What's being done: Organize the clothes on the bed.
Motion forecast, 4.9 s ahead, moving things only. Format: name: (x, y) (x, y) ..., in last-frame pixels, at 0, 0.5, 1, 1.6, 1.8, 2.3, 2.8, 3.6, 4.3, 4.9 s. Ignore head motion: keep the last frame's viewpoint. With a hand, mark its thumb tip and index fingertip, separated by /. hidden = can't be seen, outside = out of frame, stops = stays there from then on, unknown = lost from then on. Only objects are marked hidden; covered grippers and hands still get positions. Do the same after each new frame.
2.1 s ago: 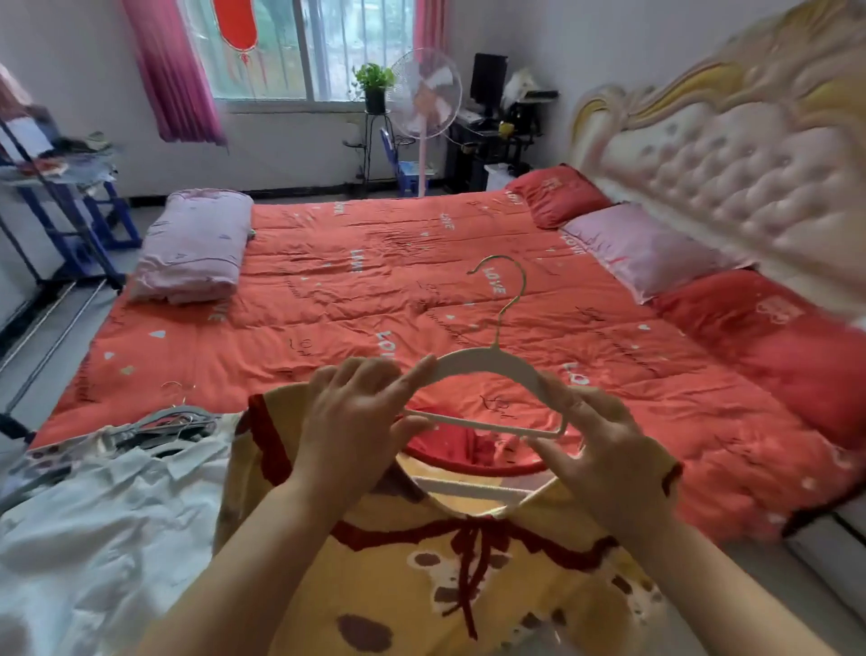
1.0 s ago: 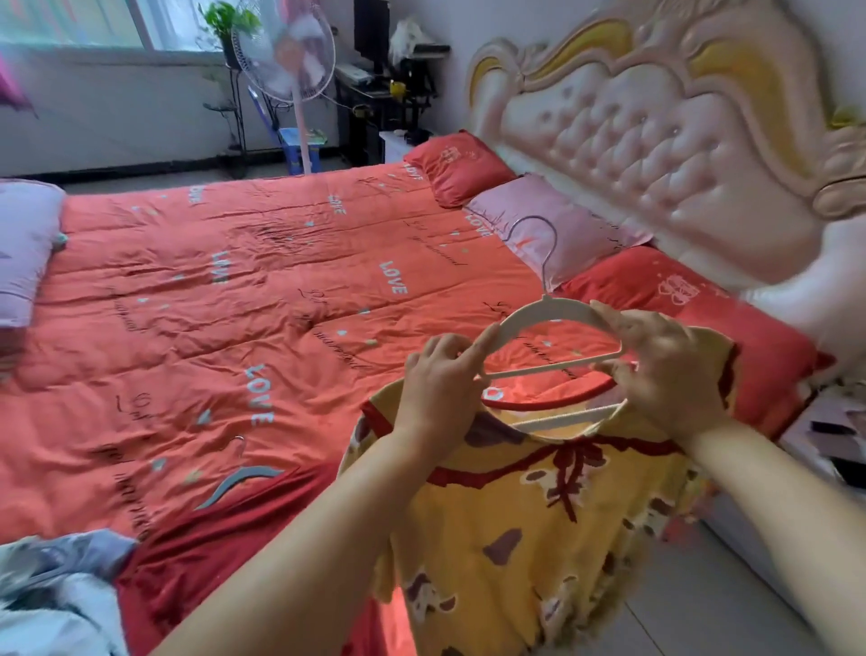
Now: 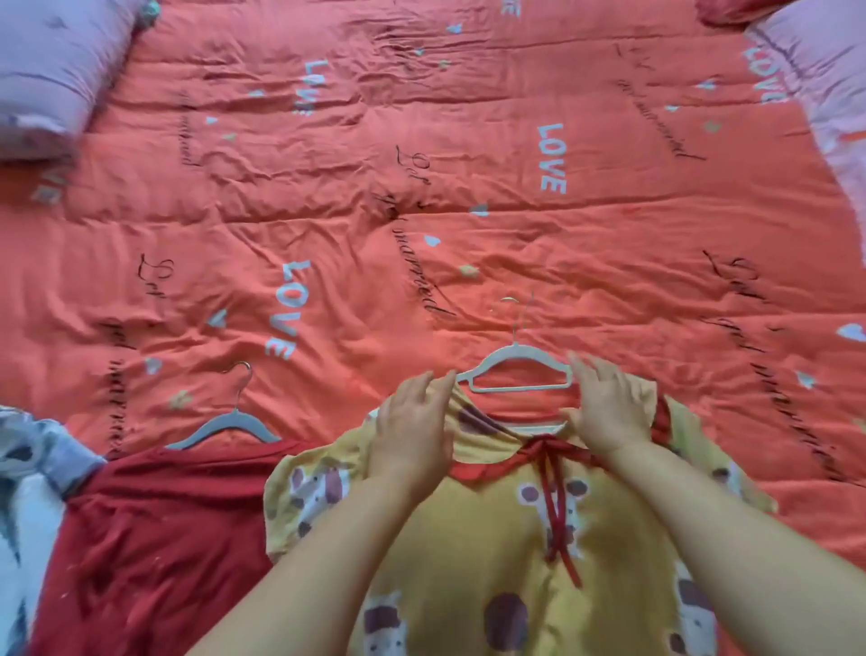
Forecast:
yellow cartoon-print top with red trim on hanger: (521, 575) (501, 613) stops
white collared shirt on hanger: (20, 568) (20, 568) (20, 568) (20, 568) (20, 568) outside outside outside hidden hidden
left hand: (445, 421)/(451, 361) (347, 483)/(347, 427) outside outside outside outside outside unknown
right hand: (560, 401)/(571, 345) (452, 499)/(452, 449) outside/(58, 631) outside outside outside outside unknown

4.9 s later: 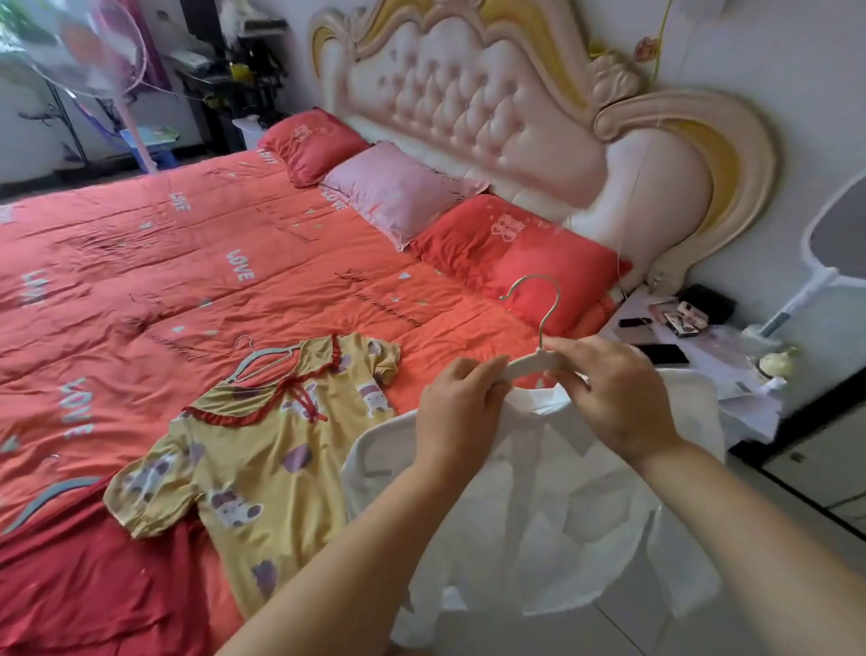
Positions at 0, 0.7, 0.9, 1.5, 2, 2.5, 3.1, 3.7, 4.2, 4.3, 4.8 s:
white collared shirt on hanger: (534, 507) (476, 268) (465, 268) (453, 331) (368, 423) stops
left hand: (505, 378)/(508, 355) (460, 244)/(460, 231) (438, 248)/(434, 238) (394, 305)/(381, 295) (375, 304)/(366, 305) (297, 380)/(271, 369) outside outside unknown
right hand: (552, 364)/(546, 337) (483, 228)/(479, 219) (454, 231)/(449, 228) (429, 297)/(422, 291) (419, 304)/(408, 298) (349, 357)/(329, 347) (129, 650)/(80, 646) outside outside outside outside

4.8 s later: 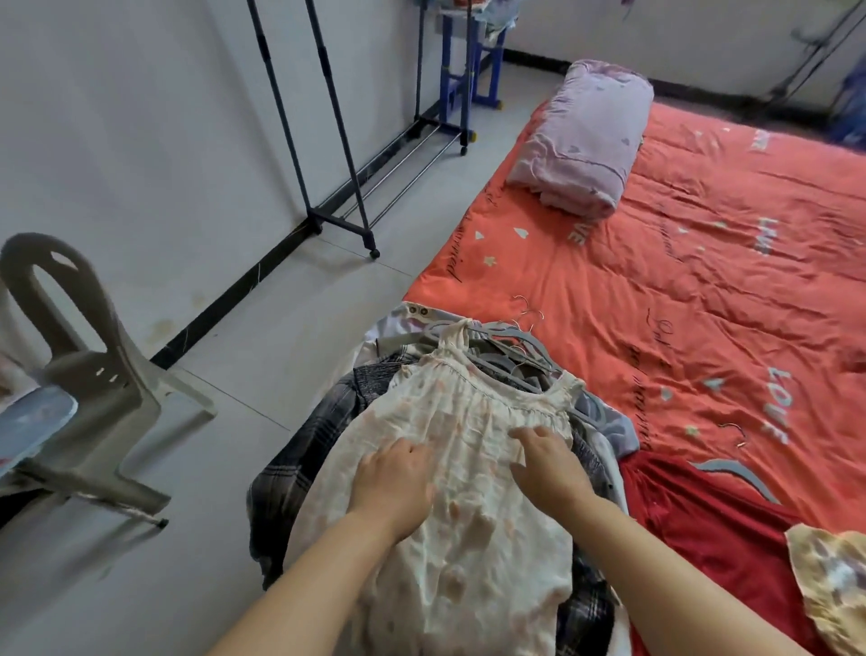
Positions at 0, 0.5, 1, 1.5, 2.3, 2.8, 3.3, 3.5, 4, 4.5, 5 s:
cream floral sleeveless dress on hanger: (460, 514) (460, 514) (476, 479) (485, 449) outside outside hidden hidden outside outside outside
left hand: (437, 469)/(433, 440) (465, 379)/(464, 363) (473, 376)/(475, 360) (477, 347)/(483, 318) (635, 599)/(661, 553) unknown
right hand: (512, 457)/(508, 423) (527, 370)/(526, 356) (539, 354)/(547, 347) (553, 345)/(553, 318) outside unknown

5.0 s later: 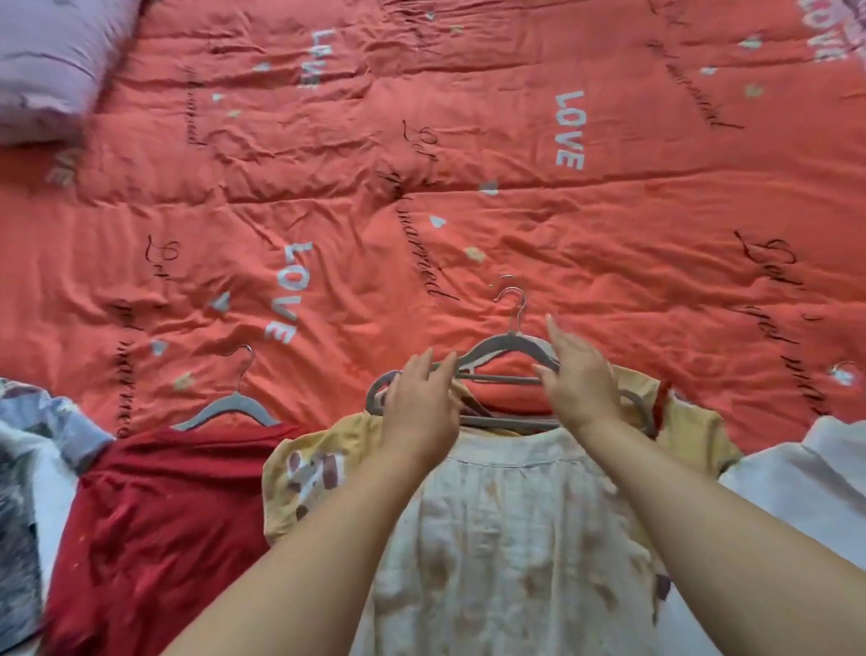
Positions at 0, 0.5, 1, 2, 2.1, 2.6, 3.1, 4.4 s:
cream floral sleeveless dress on hanger: (501, 555) (504, 634) stops
dark grey sparkly short-sleeve top on hanger: (14, 555) (14, 555) (14, 555) (14, 555) (14, 555) (14, 555) (14, 566) outside
left hand: (450, 395)/(451, 345) (426, 437)/(427, 392) outside outside outside outside outside unknown
right hand: (534, 364)/(547, 316) (507, 441)/(515, 404) outside/(129, 640) outside outside outside outside unknown

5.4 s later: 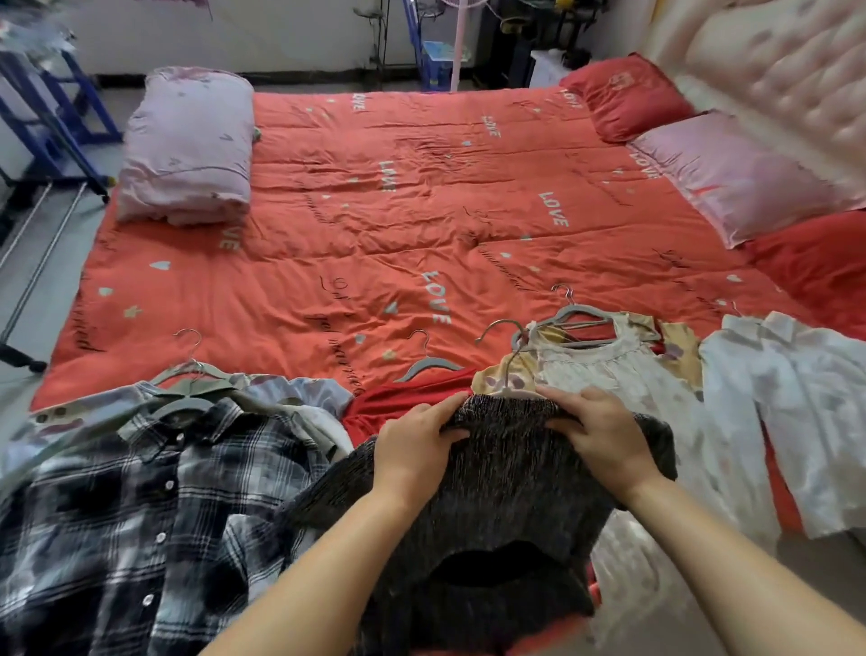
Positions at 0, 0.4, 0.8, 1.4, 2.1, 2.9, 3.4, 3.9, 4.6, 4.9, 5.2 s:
dark grey sparkly short-sleeve top on hanger: (494, 514) (469, 472) (463, 470) (444, 442) stops
black and white plaid shirt on hanger: (149, 527) (149, 527) (149, 527) (149, 527) (149, 527) (194, 561) (110, 567) outside outside outside outside
left hand: (464, 422)/(464, 380) (425, 375)/(421, 349) (411, 384)/(396, 361) (383, 386)/(370, 368) (120, 483)/(121, 455) (128, 485)/(126, 460) (72, 452)/(73, 423) (17, 584)/(18, 517) outside outside outside
right hand: (546, 418)/(537, 382) (484, 369)/(475, 346) (455, 374)/(453, 350) (421, 383)/(418, 364) (202, 459)/(211, 432) (192, 408)/(195, 391) (96, 453)/(102, 444) (56, 590)/(82, 556) outside outside outside

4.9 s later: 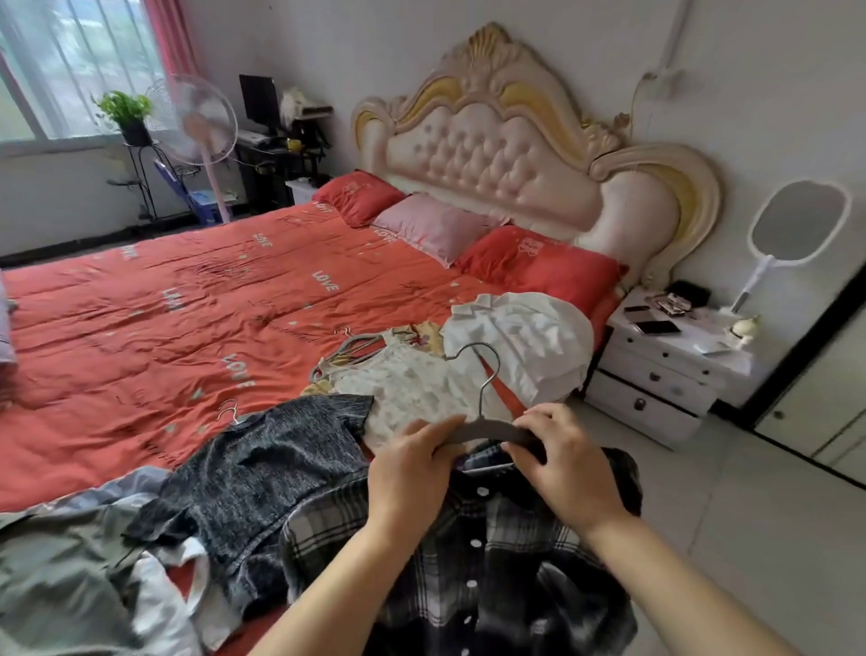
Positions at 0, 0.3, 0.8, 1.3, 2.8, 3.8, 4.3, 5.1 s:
black and white plaid shirt on hanger: (480, 568) (521, 516) (488, 429) (565, 353) (505, 306) (497, 328) (497, 328) hidden
left hand: (462, 435)/(465, 405) (495, 393)/(494, 367) (497, 325)/(500, 308) (571, 271)/(571, 259) (476, 262)/(468, 259) (460, 285)/(448, 283) (460, 334)/(436, 337) (269, 525)/(228, 540)
right hand: (505, 447)/(511, 431) (533, 404)/(538, 390) (526, 341)/(533, 333) (594, 284)/(597, 278) (487, 264)/(487, 262) (470, 288)/(461, 287) (465, 328)/(446, 325) (295, 490)/(268, 494)

